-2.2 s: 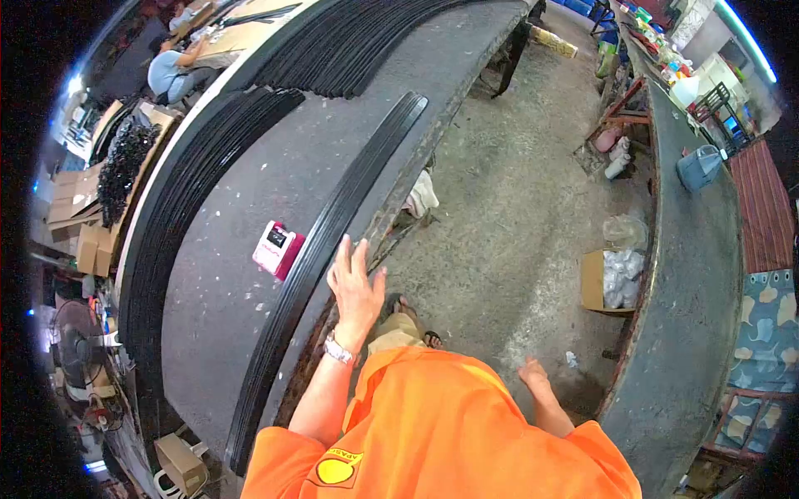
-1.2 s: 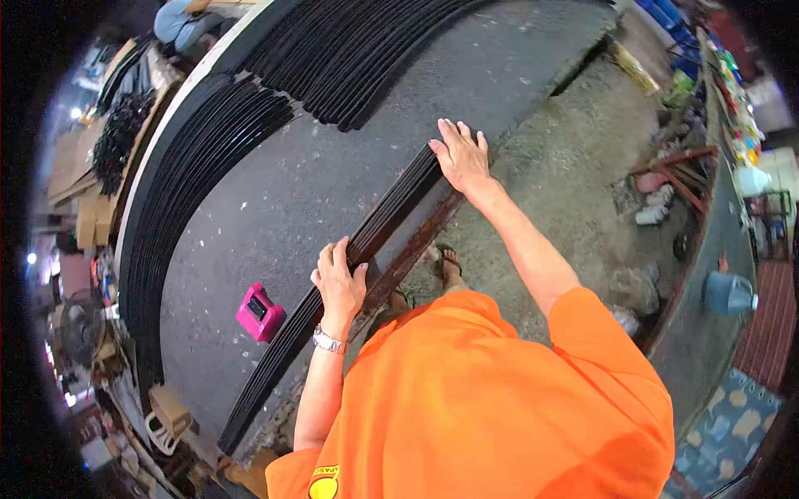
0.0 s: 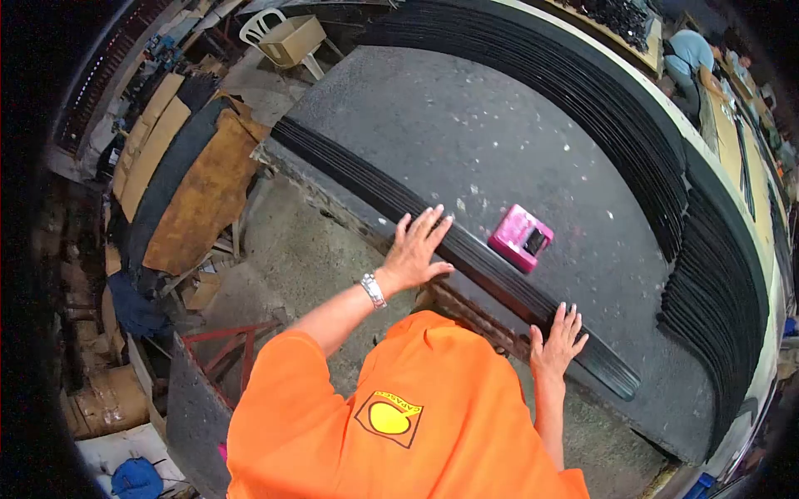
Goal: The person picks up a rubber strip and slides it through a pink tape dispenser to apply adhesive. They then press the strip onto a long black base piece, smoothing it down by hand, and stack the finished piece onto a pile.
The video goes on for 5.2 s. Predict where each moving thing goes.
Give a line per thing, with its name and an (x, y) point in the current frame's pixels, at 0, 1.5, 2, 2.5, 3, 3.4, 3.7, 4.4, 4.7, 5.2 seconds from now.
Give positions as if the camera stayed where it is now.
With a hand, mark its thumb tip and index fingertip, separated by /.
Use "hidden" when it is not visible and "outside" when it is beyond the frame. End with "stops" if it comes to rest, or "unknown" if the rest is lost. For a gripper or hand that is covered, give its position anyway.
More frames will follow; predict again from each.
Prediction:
bundle of black rubber strips: (474, 257) (408, 211) (434, 231) (457, 248) (479, 261) (483, 263) (494, 279) (496, 279) (483, 267) (482, 265)
left hand: (450, 269)/(448, 218) (340, 192)/(358, 153) (320, 173)/(337, 147) (322, 172)/(340, 147) (433, 250)/(459, 224) (449, 260)/(471, 233) (451, 265)/(475, 242) (472, 280)/(490, 235) (476, 283)/(489, 235) (477, 288)/(477, 267)
right hand: (534, 329)/(564, 307) (380, 209)/(402, 184) (364, 197)/(386, 177) (361, 202)/(387, 183) (503, 339)/(535, 348) (544, 360)/(573, 358) (580, 363)/(612, 350) (586, 358)/(609, 341) (586, 357)/(608, 340) (588, 366)/(601, 357)

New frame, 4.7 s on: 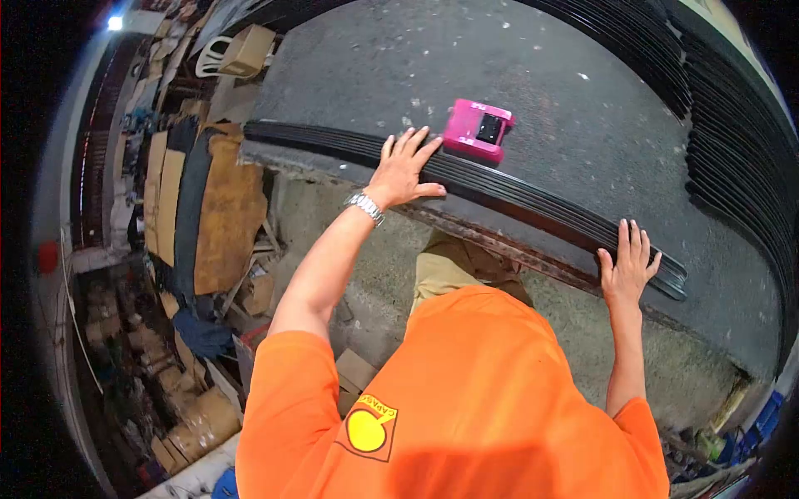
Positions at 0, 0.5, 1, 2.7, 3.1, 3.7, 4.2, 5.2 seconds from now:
long black rubber strip: hidden hidden hidden hidden outside outside outside (307, 100)
left hand: (442, 192)/(437, 139) (442, 196)/(429, 175) (413, 187)/(409, 171) unknown
right hand: (603, 250)/(624, 223) (607, 261)/(617, 247) (608, 267)/(616, 254) unknown

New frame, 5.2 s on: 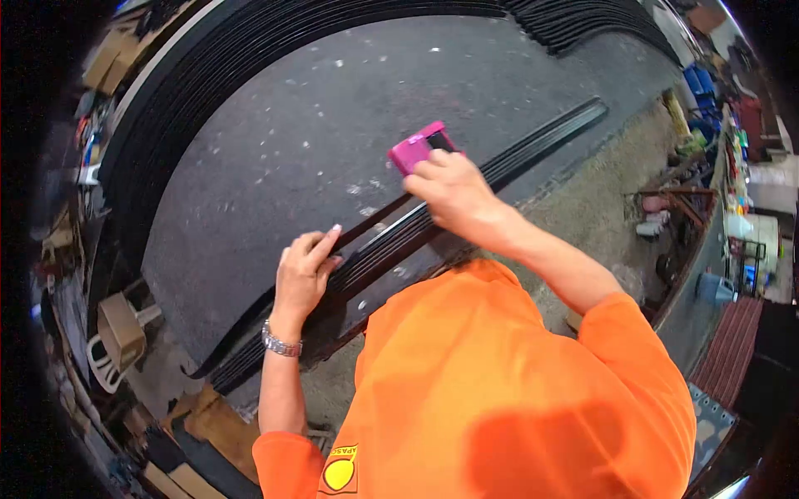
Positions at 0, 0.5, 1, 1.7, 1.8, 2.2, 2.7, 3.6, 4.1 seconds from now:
long black rubber strip: (282, 287) (300, 279) (298, 279) (370, 207) (413, 168) (476, 123) (544, 113) (633, 122) (623, 94)
left hand: (333, 259)/(337, 231) (332, 236)/(348, 208) (329, 235)/(350, 206) (417, 163)/(425, 145) (422, 159)/(427, 144) (431, 153)/(427, 141) (440, 148)/(429, 143) (510, 117)/(502, 115) (469, 125)/(459, 119)
right hand: (435, 196)/(422, 191) (412, 188)/(409, 184) (407, 188)/(406, 184) (500, 130)/(493, 123) (526, 121)/(520, 114) (601, 99)/(602, 96) (668, 116)/(668, 111) (738, 177)/(741, 174) (763, 206)/(767, 206)

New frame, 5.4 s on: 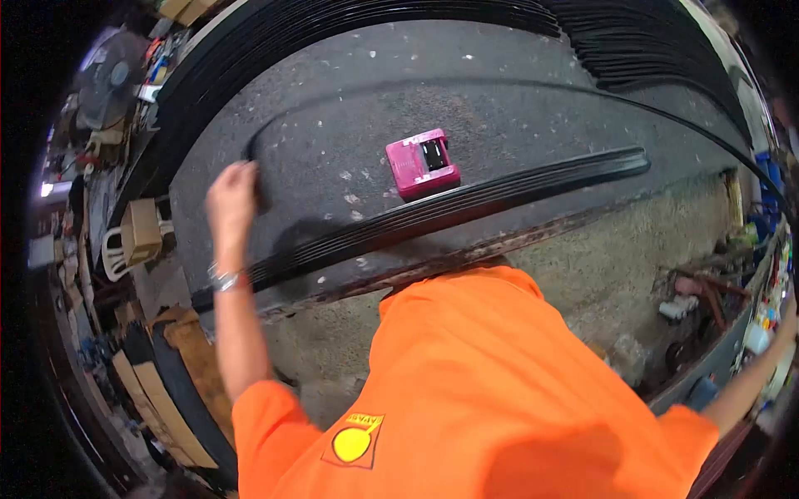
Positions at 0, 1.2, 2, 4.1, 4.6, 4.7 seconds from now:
long black rubber strip: (574, 87) (202, 240) (335, 188) (642, 188) (411, 120) (382, 108)
left hand: (250, 165)/(250, 167) (124, 350)/(124, 354) (147, 320)/(145, 323) (475, 94)/(465, 89) (137, 200)/(135, 195) (142, 230)/(144, 225)

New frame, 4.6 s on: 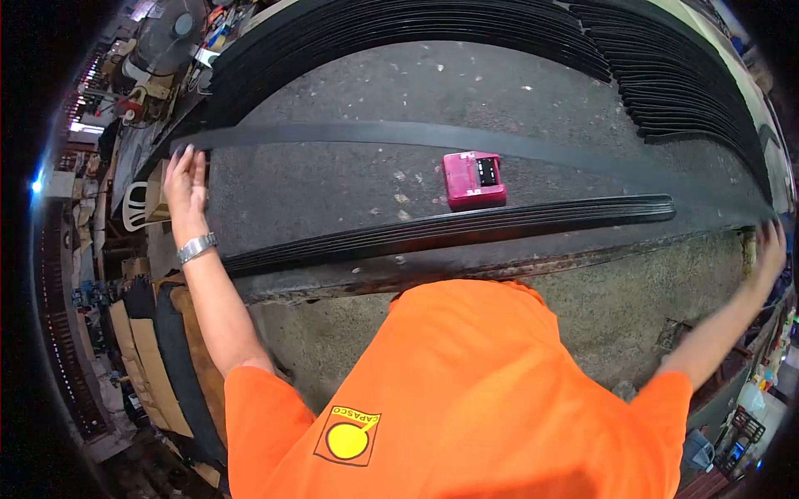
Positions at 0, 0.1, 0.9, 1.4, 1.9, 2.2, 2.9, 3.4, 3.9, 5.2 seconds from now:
long black rubber strip: (462, 137) (436, 121) (427, 133) (427, 133) (427, 133) (427, 133) (427, 133) (427, 133) (413, 143) (425, 127)
left hand: (187, 149)/(184, 144) (181, 183)/(184, 179) (251, 224)/(241, 222) (300, 221)/(268, 213) (293, 220)/(275, 218) (293, 219)/(274, 218) (301, 218)/(267, 212) (299, 219)/(266, 212) (242, 201)/(236, 182) (244, 228)/(251, 240)
right hand: (772, 223)/(774, 215) (739, 163)/(738, 155) (566, 181)/(579, 168) (565, 184)/(577, 172) (559, 182)/(575, 168) (558, 181)/(575, 167) (562, 181)/(574, 166) (565, 182)/(576, 167) (578, 135)/(570, 105) (566, 163)/(561, 178)

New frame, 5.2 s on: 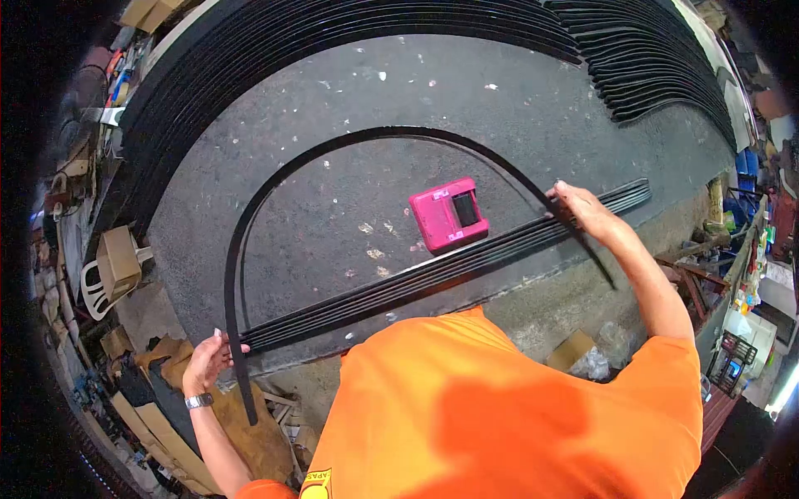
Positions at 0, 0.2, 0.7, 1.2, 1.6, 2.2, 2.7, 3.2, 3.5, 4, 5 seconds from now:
long black rubber strip: (368, 133) (368, 131) (376, 113) (334, 209) (353, 206) (397, 187) (467, 157) (543, 158) (590, 166) (655, 179) (347, 94)
left hand: (221, 334)/(231, 339) (248, 349)/(256, 343) (234, 336)/(233, 332) (137, 357)/(133, 351) (162, 352)/(158, 349) (213, 331)/(214, 321) (312, 290)/(319, 281) (436, 234)/(443, 228) (506, 210)/(504, 208) (585, 193)/(587, 187) (188, 280)/(185, 277)
right hand: (553, 189)/(544, 198) (542, 224)/(531, 222) (553, 202)/(554, 194) (560, 157)/(563, 149) (548, 185)/(553, 182) (618, 170)/(617, 164) (677, 184)/(680, 174) (715, 232)/(720, 222) (727, 261)/(732, 253) (746, 314)/(751, 311) (618, 118)/(614, 111)

